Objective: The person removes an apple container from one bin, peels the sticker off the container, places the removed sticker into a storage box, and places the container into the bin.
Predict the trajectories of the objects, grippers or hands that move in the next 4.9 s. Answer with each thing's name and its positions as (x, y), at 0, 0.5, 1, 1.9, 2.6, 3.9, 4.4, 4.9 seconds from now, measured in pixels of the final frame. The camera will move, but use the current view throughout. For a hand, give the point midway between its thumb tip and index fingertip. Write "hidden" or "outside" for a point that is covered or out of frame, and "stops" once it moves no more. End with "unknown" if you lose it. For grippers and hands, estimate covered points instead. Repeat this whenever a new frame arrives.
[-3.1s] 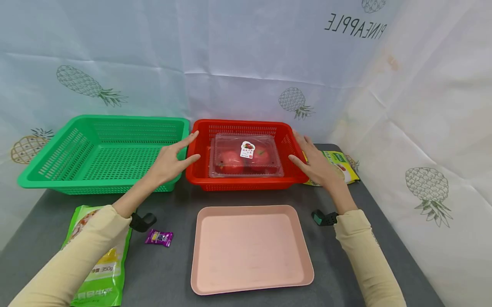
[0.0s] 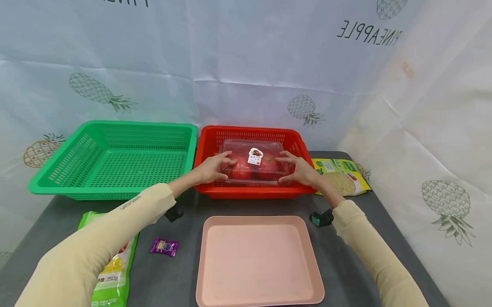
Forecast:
clear plastic container of red fruit: (254, 163) (255, 160) (251, 153) (253, 151) (254, 165) (258, 201) (258, 216) (256, 226)
white fruit label sticker: (255, 157) (256, 153) (253, 147) (256, 141) (258, 155) (262, 192) (261, 205) (260, 215)
left hand: (231, 170) (225, 170) (220, 164) (220, 164) (218, 185) (213, 234) (213, 250) (213, 262)
right hand: (277, 169) (281, 168) (280, 163) (288, 162) (297, 179) (309, 227) (308, 240) (306, 251)

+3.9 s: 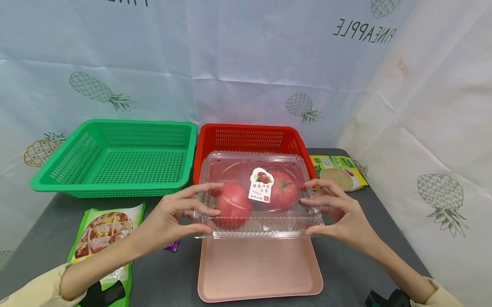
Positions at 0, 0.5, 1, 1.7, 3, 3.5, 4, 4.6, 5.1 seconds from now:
clear plastic container of red fruit: (257, 194) (257, 208) (256, 219) (255, 233) (249, 255) stops
white fruit label sticker: (261, 185) (260, 198) (260, 208) (260, 223) (252, 248) (250, 250) stops
left hand: (214, 227) (214, 243) (214, 254) (216, 271) (212, 297) (207, 301) stops
right hand: (307, 219) (307, 232) (305, 243) (301, 258) (288, 283) (289, 285) (304, 246) (254, 235) (242, 237)

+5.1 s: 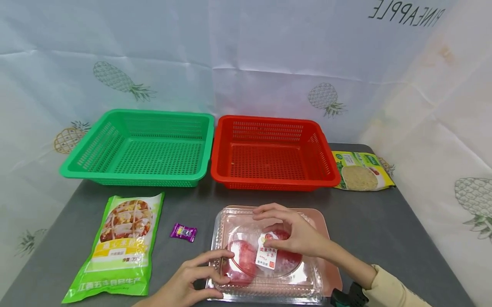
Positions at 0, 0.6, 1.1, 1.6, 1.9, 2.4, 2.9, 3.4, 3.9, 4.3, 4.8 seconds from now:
white fruit label sticker: (267, 252) (267, 252) (268, 251) (268, 253) (265, 249) (262, 246) (261, 238) (263, 236) (266, 233) (272, 230) (292, 222)
right hand: (259, 235) (259, 237) (260, 237) (264, 241) (267, 243) (270, 243) (268, 239) (267, 239) (271, 237) (279, 234) (300, 227)

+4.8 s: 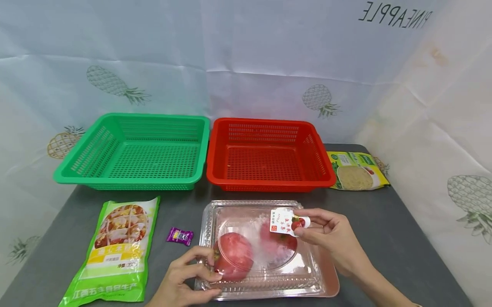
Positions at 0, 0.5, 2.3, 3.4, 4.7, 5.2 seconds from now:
clear plastic container of red fruit: (260, 248) (244, 241) hidden (191, 229) (196, 232) (209, 238)
white fruit label sticker: (289, 222) (306, 221) (284, 249) (280, 251) (282, 255) (282, 255)
left hand: (220, 290) (198, 285) unknown
right hand: (297, 227) (313, 223) (288, 250) (281, 255) (290, 245) (268, 262)

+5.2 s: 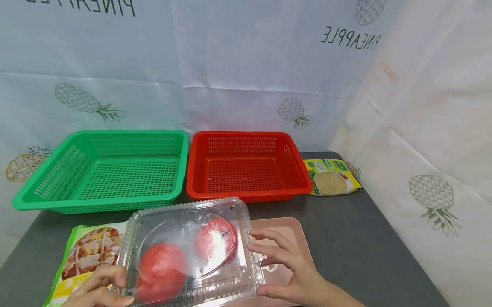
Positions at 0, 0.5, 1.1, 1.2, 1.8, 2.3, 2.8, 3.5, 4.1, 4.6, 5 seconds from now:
clear plastic container of red fruit: (191, 253) (195, 252) (201, 248) (202, 248) (191, 227) (177, 195) (160, 170) (136, 153) (120, 157) (119, 161) (122, 164)
left hand: outside (138, 306) (152, 293) (151, 292) (140, 269) (128, 229) (110, 204) (87, 177) (73, 177) (73, 182) (73, 186)
right hand: (252, 272) (247, 285) (252, 274) (251, 273) (237, 249) (216, 211) (196, 185) (166, 162) (148, 164) (142, 170) (142, 175)

